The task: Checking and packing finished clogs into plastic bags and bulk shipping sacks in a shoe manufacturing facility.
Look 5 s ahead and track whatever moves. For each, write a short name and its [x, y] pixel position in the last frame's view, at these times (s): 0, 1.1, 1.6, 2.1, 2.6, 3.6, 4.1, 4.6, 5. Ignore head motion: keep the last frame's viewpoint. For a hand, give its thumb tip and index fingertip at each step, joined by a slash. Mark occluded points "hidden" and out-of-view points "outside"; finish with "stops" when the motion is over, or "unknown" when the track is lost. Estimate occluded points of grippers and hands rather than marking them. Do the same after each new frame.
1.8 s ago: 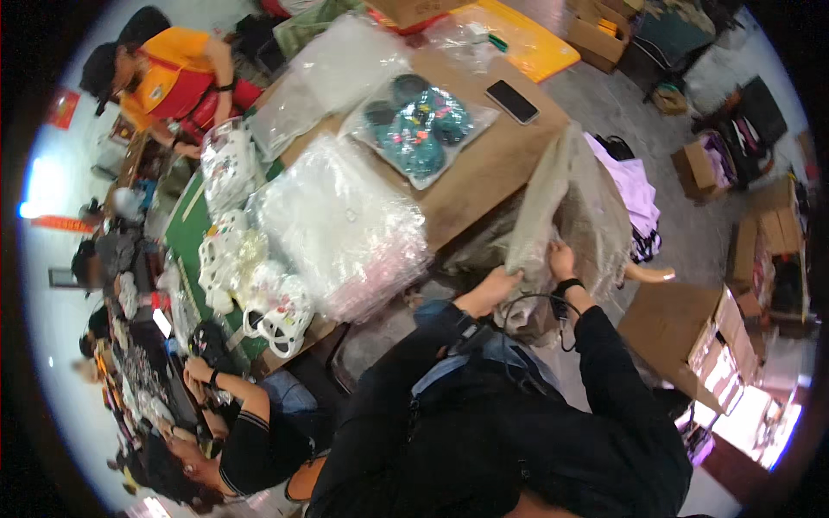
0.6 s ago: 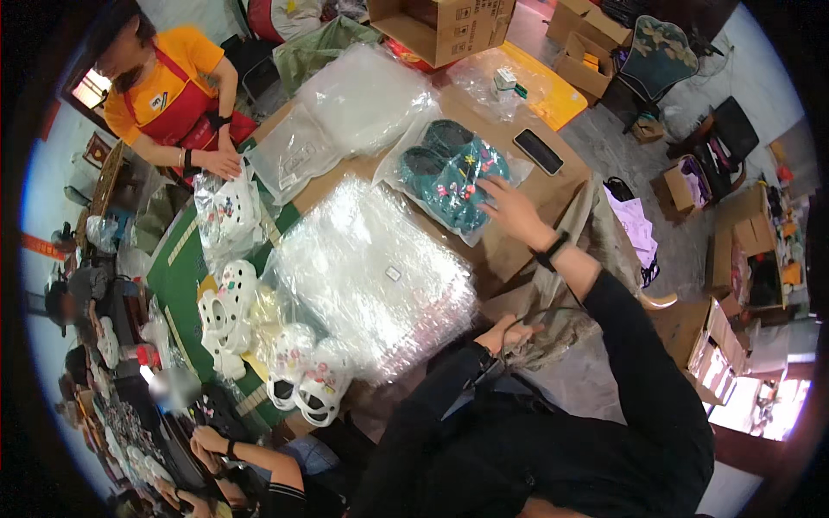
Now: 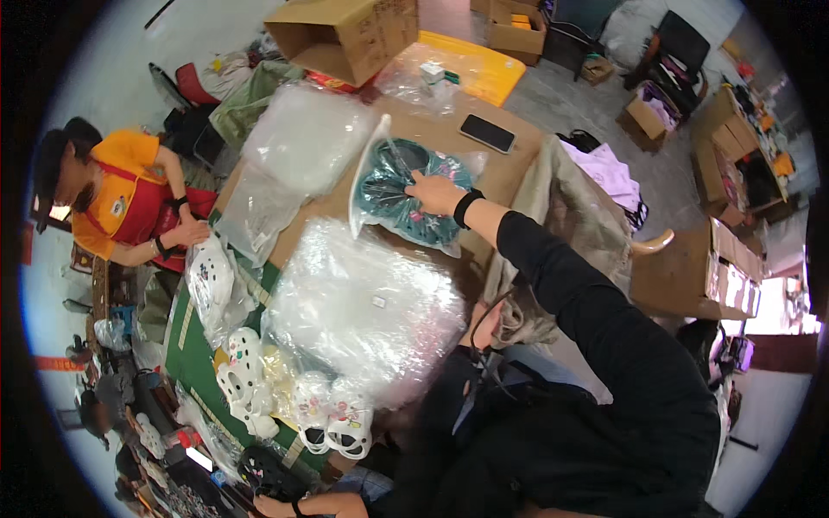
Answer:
grey-green woven sack: [563, 240] [549, 230] [547, 227] [545, 240] [564, 255] [570, 266] [513, 284] stops
bagged pair of teal clogs: [408, 188] [531, 262] [533, 282] [533, 282] [533, 282] hidden hidden hidden hidden
clear plastic bag: [365, 308] [365, 308] [365, 308] [365, 308] [365, 308] [365, 308] [365, 308] [365, 308] [371, 273]
left hand: [506, 308]/[504, 295] [495, 284]/[504, 285] [498, 279]/[508, 281] [494, 286]/[507, 289] [481, 274]/[496, 279] [531, 302]/[506, 287] [453, 390]/[444, 381] [387, 407]/[378, 396] [324, 394]/[289, 395]
right hand: [428, 208]/[413, 194] [550, 304]/[539, 280] [591, 288]/[583, 267] [548, 328]/[546, 317] [596, 337]/[595, 329] [571, 342]/[571, 345] [507, 362]/[487, 338] [369, 307]/[362, 288] [415, 249]/[408, 243]

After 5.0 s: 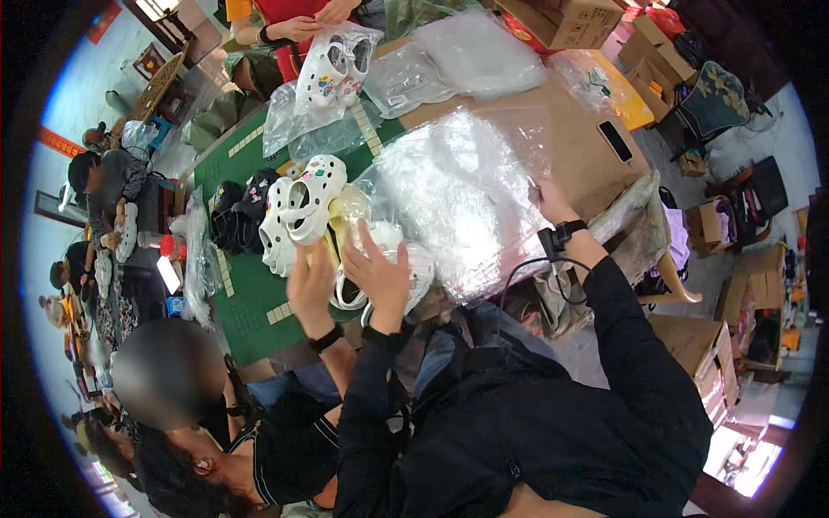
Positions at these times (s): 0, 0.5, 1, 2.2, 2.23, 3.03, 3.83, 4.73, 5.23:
clear plastic bag: [369, 220] [355, 217] [312, 248] [297, 297] [297, 292] [431, 157] [441, 180] [455, 180] [458, 175]
clear plastic bag: [473, 181] [498, 175] [488, 147] [458, 197] [461, 197] hidden hidden hidden hidden
left hand: [402, 246]/[368, 226] [314, 236]/[312, 232] [256, 300]/[256, 296] [255, 352]/[261, 345] [256, 347]/[262, 341] [412, 214]/[410, 207] [399, 194]/[392, 182] [370, 159]/[366, 149] [453, 229]/[440, 201]
right hand: [533, 176]/[527, 170] [550, 169]/[540, 168] [519, 112]/[510, 108] [493, 183]/[483, 192] [494, 179]/[484, 189] [456, 115]/[434, 131] [493, 126]/[456, 134] [521, 108]/[510, 112] [471, 130]/[476, 135]

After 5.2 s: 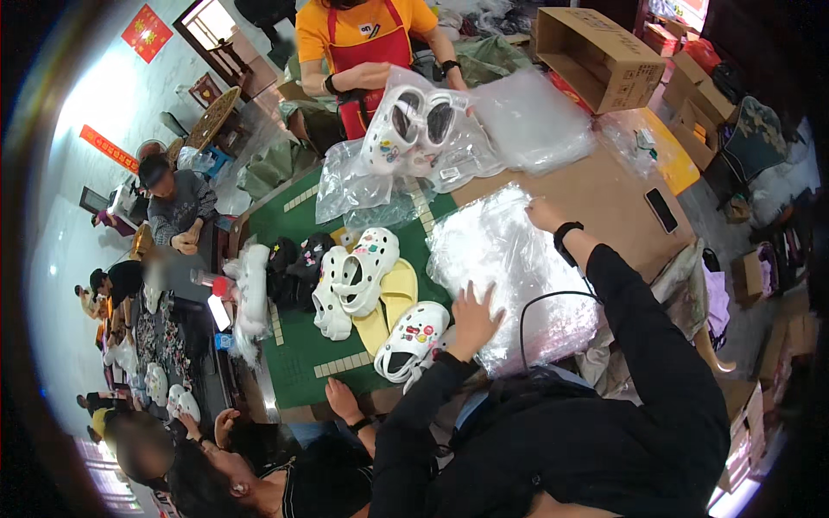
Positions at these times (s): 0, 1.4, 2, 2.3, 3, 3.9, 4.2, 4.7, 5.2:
pair of white clogs with red charms: [417, 344] [417, 344] [417, 344] [417, 344] [434, 343] [435, 345] [441, 343] [440, 356] [442, 354]
pair of white clogs with pastel charms: [251, 291] [251, 291] [251, 291] [251, 291] [251, 291] [251, 291] [328, 327] [334, 327] [343, 305]
clear plastic bag: [508, 265] [484, 285] stops
left hand: [499, 311]/[490, 284] [498, 316]/[478, 299] [479, 353]/[478, 341] [437, 366]/[421, 351] [435, 361]/[433, 348] [433, 358]/[432, 355] stops
right hand: [525, 206]/[529, 210] [559, 282]/[556, 279] [562, 246]/[563, 239] [574, 245]/[571, 225] [520, 330]/[505, 306] [370, 320]/[355, 303] [348, 336]/[346, 313] [364, 334]/[349, 318] [366, 315]/[362, 300]

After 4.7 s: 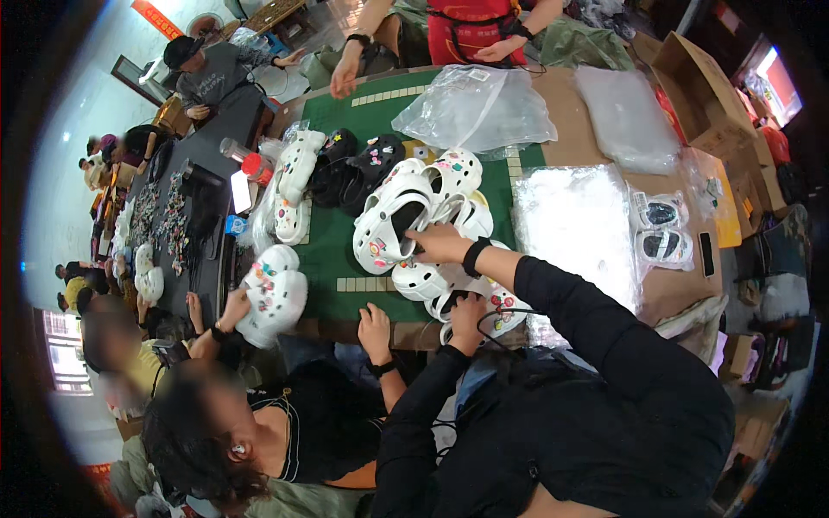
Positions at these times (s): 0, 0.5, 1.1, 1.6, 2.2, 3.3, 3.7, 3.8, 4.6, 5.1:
pair of white clogs with red charms: [486, 306] [491, 303] [484, 302] [496, 297] [583, 259] [588, 268] stops
pair of white clogs with pastel charms: [407, 240] [436, 218] [479, 148] [479, 160] [545, 106] stops
left hand: [480, 310]/[478, 305] [478, 309]/[476, 306] [466, 331]/[465, 323] [480, 317]/[476, 312] [570, 274]/[562, 273] [486, 461]/[485, 457] [484, 451]/[483, 447] [489, 447]/[487, 444] [527, 421]/[523, 420] [535, 417]/[528, 415]
right hand: [417, 258]/[407, 236] [438, 238]/[438, 220] [483, 151]/[480, 137] [510, 161]/[506, 146] [628, 273]/[622, 269] [536, 429]/[536, 421] [556, 437]/[557, 427] [563, 435]/[563, 425] [683, 377]/[693, 374] [690, 369]/[697, 362]

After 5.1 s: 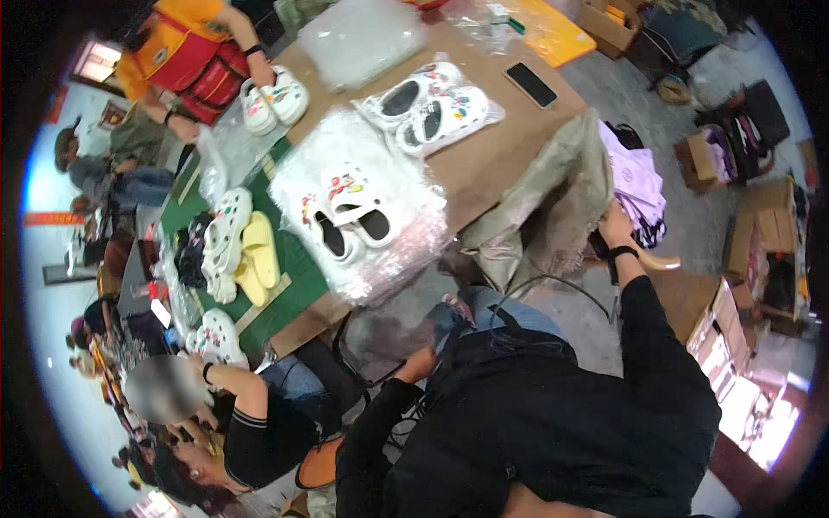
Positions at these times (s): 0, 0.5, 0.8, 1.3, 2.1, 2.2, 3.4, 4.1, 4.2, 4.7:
pair of white clogs with red charms: [343, 218] [343, 218] [337, 210] [345, 190] [434, 182] [431, 186] [406, 220] [407, 181] stops
clear plastic bag: [363, 188] [363, 188] [363, 188] [351, 215] [349, 182] [346, 182] [363, 156] [348, 147] stops
left hand: [438, 357]/[434, 357] [393, 277]/[389, 269] [401, 274]/[396, 257] [383, 261]/[383, 246] [372, 236]/[374, 231] [372, 234]/[375, 230] [355, 225]/[347, 205] [373, 200]/[366, 181] [369, 191]/[358, 173] [372, 197]/[371, 189]
right hand: [604, 219]/[611, 206] [376, 253]/[363, 241] [343, 243]/[339, 225] [383, 189]/[376, 162] [470, 175]/[454, 148] [471, 179]/[453, 153] [441, 204]/[419, 187] [430, 199]/[405, 180] [425, 202]/[399, 186] [426, 206]/[400, 194]

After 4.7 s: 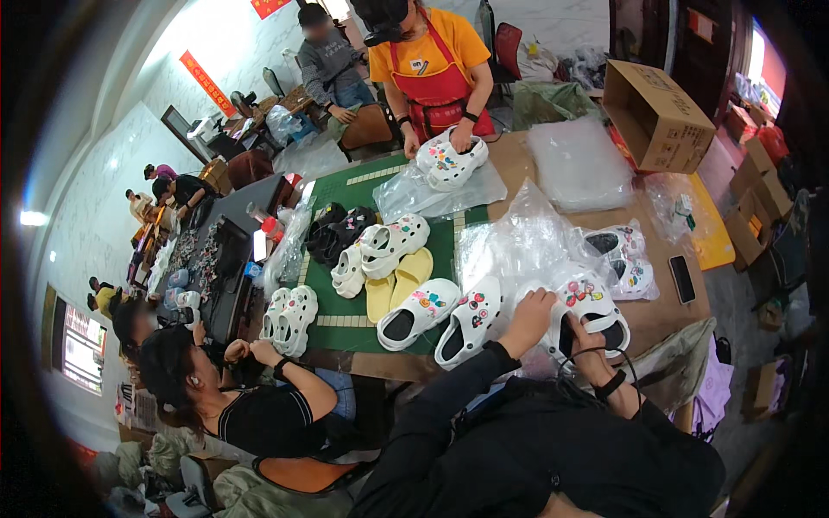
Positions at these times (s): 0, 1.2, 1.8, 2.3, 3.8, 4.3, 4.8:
pair of white clogs with red charms: [580, 311] [531, 284] [496, 257] [492, 268] [511, 296] [542, 294] [577, 334]
clear plastic bag: [538, 253] [519, 243] [508, 246] [505, 262] [513, 298] [541, 292] [575, 330]
left hand: [550, 306]/[553, 299] [583, 332]/[598, 306] [497, 318]/[479, 285] [454, 320]/[451, 300] [462, 301]/[474, 291] [505, 259]/[516, 257] [587, 302]/[591, 309]
right hand: [580, 336]/[570, 316] [526, 305]/[524, 291] [521, 282]/[525, 261] [515, 292]/[522, 270] [532, 344]/[549, 320] [570, 340]/[572, 331] [584, 364]/[635, 316]

